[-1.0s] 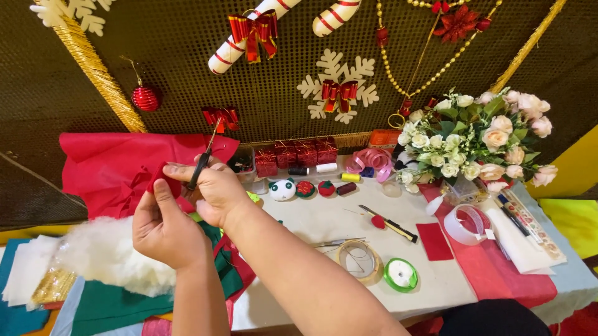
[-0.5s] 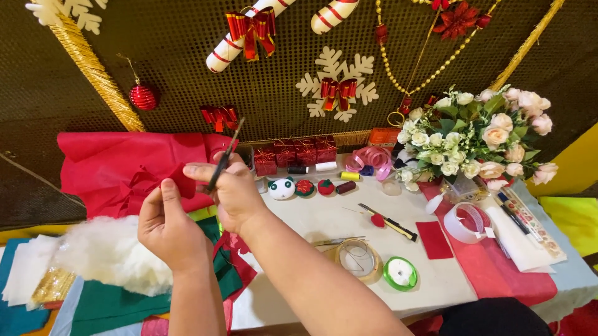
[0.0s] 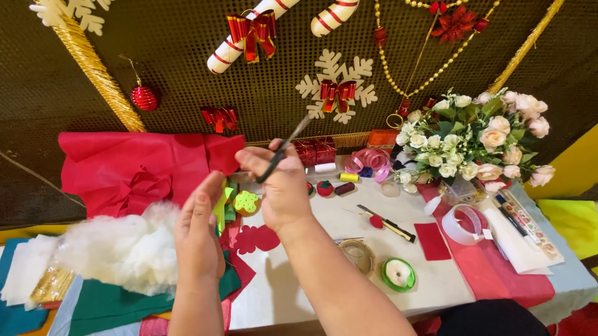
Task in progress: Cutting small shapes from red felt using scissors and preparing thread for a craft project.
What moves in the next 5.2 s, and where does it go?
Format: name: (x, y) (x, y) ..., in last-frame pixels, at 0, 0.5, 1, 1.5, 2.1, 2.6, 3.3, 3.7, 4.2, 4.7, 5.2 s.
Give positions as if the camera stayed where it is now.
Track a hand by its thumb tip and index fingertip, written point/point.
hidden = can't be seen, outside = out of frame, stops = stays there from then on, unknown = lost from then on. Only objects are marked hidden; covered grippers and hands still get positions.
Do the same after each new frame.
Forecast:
black-handled scissors: (279, 153) (326, 152) (327, 206) (295, 246) (302, 227) (300, 229) (312, 233) outside outside (331, 306) (328, 234)
small folded red felt piece: (225, 154) (272, 143) (264, 225) (249, 223) (253, 224) (253, 222) (250, 223) (263, 223) (265, 222) (265, 225) (272, 236)
left hand: (203, 193)/(214, 177) (228, 210)/(207, 242) (272, 246)/(255, 212) (252, 226)/(244, 220) (259, 228)/(247, 224) (256, 228)/(245, 221) (254, 228)/(247, 224) (267, 229)/(256, 229) (269, 231)/(257, 231) (267, 233)/(258, 238) (273, 239)/(267, 247)
right hand: (242, 156)/(269, 146) (287, 152)/(309, 146) (283, 223)/(304, 196) (284, 260)/(328, 256) (299, 242)/(335, 250) (311, 245)/(339, 251) (312, 232)/(347, 253) (349, 272)/(364, 274) (357, 281)/(371, 280) (304, 290)/(341, 305) (333, 246)/(366, 254)

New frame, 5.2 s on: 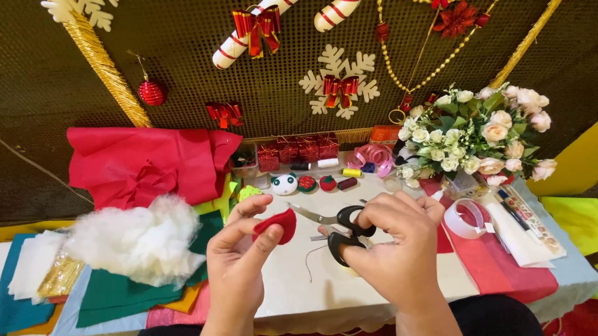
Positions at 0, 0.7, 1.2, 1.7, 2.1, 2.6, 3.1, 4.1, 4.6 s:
black-handled scissors: (332, 224) (337, 209) (395, 235) (404, 229) (392, 216) (407, 241) (372, 248) (404, 235) (406, 252)
small folded red felt piece: (277, 226) (277, 219) (311, 244) (322, 247) (309, 244) (316, 245) (297, 241) (304, 250) (300, 263)
left hand: (278, 228)/(272, 236) (279, 223)/(272, 220) (308, 241)/(304, 234) (318, 255)/(301, 231) (306, 248)/(301, 273) (302, 273)/(291, 211) (294, 247)/(283, 252) (314, 254)/(299, 252) (305, 268)/(297, 261)
right hand: (337, 236)/(369, 243) (328, 224)/(366, 233) (325, 239)/(367, 212) (339, 239)/(371, 211) (349, 236)/(359, 207) (341, 242)/(383, 212) (313, 265)/(351, 220) (328, 250)/(381, 208) (364, 266)/(379, 238)

